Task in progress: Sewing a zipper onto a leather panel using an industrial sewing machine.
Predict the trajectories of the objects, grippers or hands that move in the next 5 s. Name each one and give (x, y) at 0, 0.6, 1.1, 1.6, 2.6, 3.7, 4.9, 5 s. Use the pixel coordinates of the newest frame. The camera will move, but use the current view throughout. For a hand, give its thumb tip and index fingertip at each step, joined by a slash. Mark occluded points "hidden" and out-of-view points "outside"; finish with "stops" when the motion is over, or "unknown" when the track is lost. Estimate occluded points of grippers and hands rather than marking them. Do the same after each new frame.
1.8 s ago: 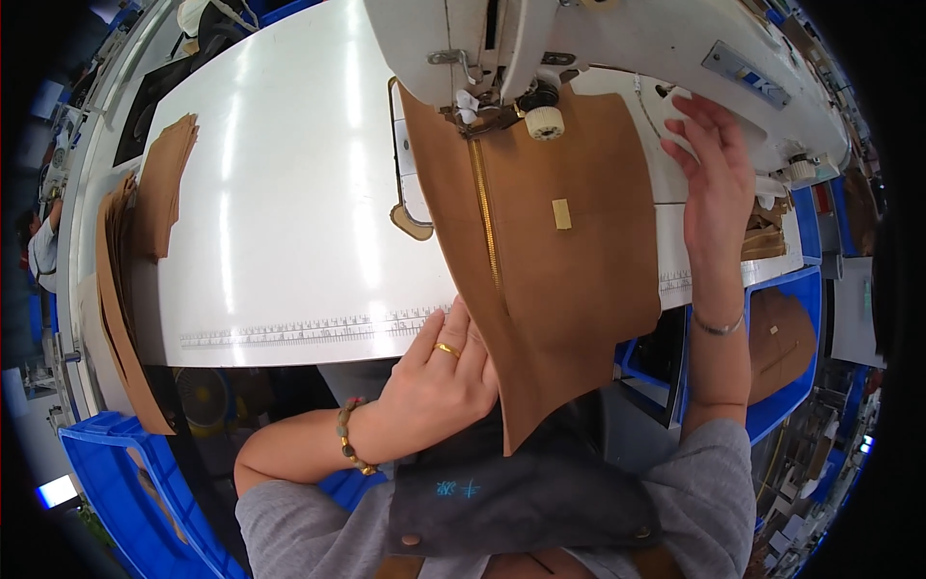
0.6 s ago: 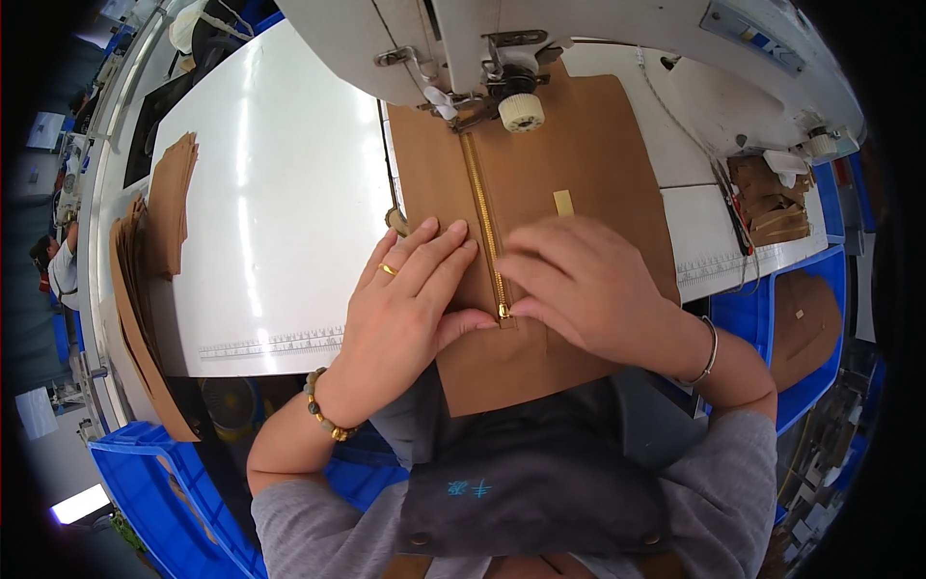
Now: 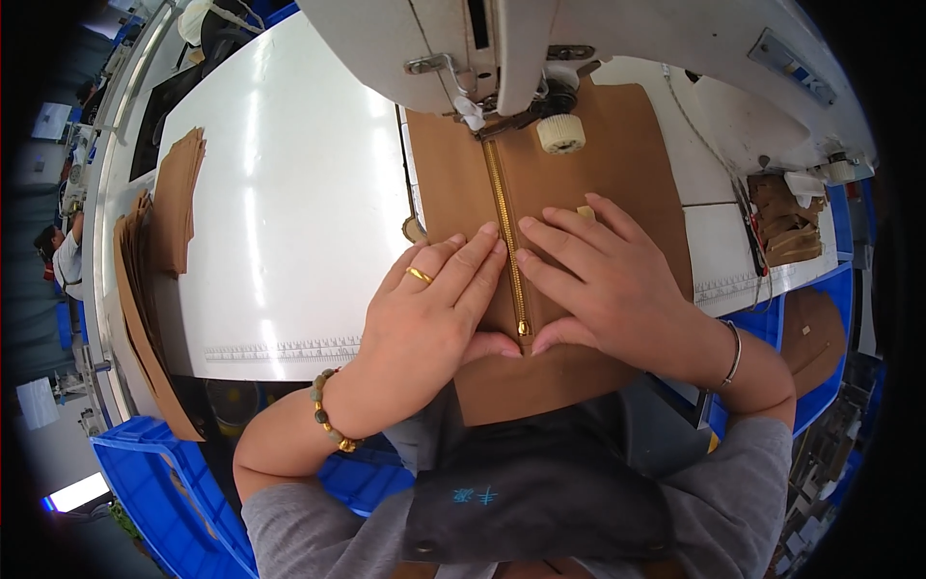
brown leather panel with gold zipper: (550, 246) (548, 199) (546, 176) (546, 177) (544, 147) (531, 119) stops
left hand: (501, 349)/(498, 246) (495, 275)/(483, 173) (494, 248)/(473, 159) (493, 299)/(486, 223) (489, 244)/(482, 171) (495, 228)/(482, 164) (492, 210)/(478, 149) (492, 209)/(478, 150)
right hand: (541, 344)/(529, 255) (525, 270)/(514, 185) (524, 241)/(509, 165) (531, 267)/(524, 218) (524, 231)/(520, 175) (521, 231)/(510, 168) (516, 210)/(513, 159) (517, 210)/(513, 158)

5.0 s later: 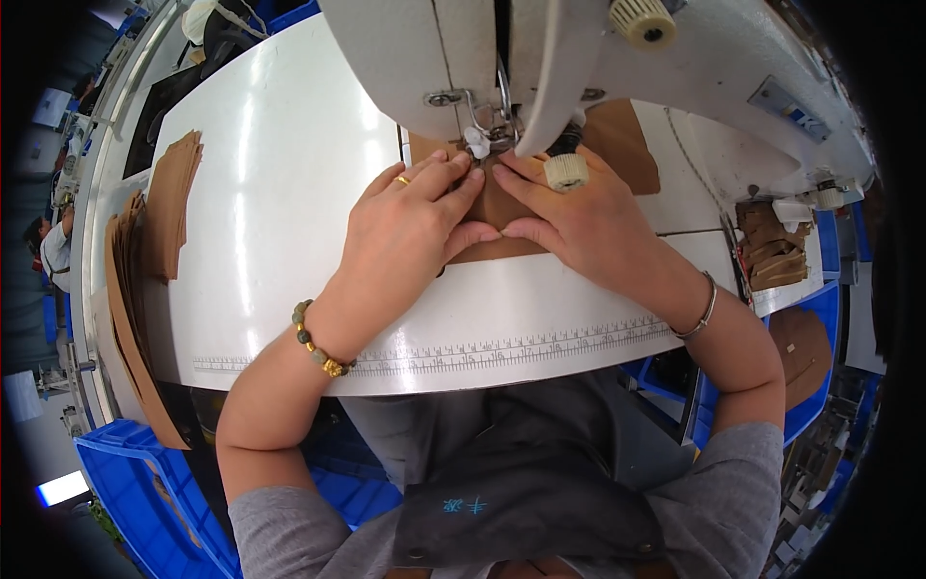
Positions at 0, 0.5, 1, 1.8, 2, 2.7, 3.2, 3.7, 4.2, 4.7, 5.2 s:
brown leather panel with gold zipper: (532, 148) (540, 140) (583, 215) (572, 209) (571, 205) (576, 199) (574, 197) (573, 194) (570, 183) (571, 179) (564, 186)
left hand: (486, 233)/(475, 174) (485, 225)/(474, 172) (482, 258)/(470, 190) (486, 259)/(467, 185) (484, 250)/(462, 179) (482, 243)/(461, 176) unknown
right hand: (511, 234)/(509, 183) (560, 170)/(568, 136) (530, 336)/(520, 293) (512, 238)/(509, 185) (509, 232)/(506, 177) (541, 157)/(551, 136) (567, 115)/(583, 116) (530, 285)/(551, 247) (278, 279)/(473, 19) (293, 275)/(371, 106) (522, 317)/(537, 256)

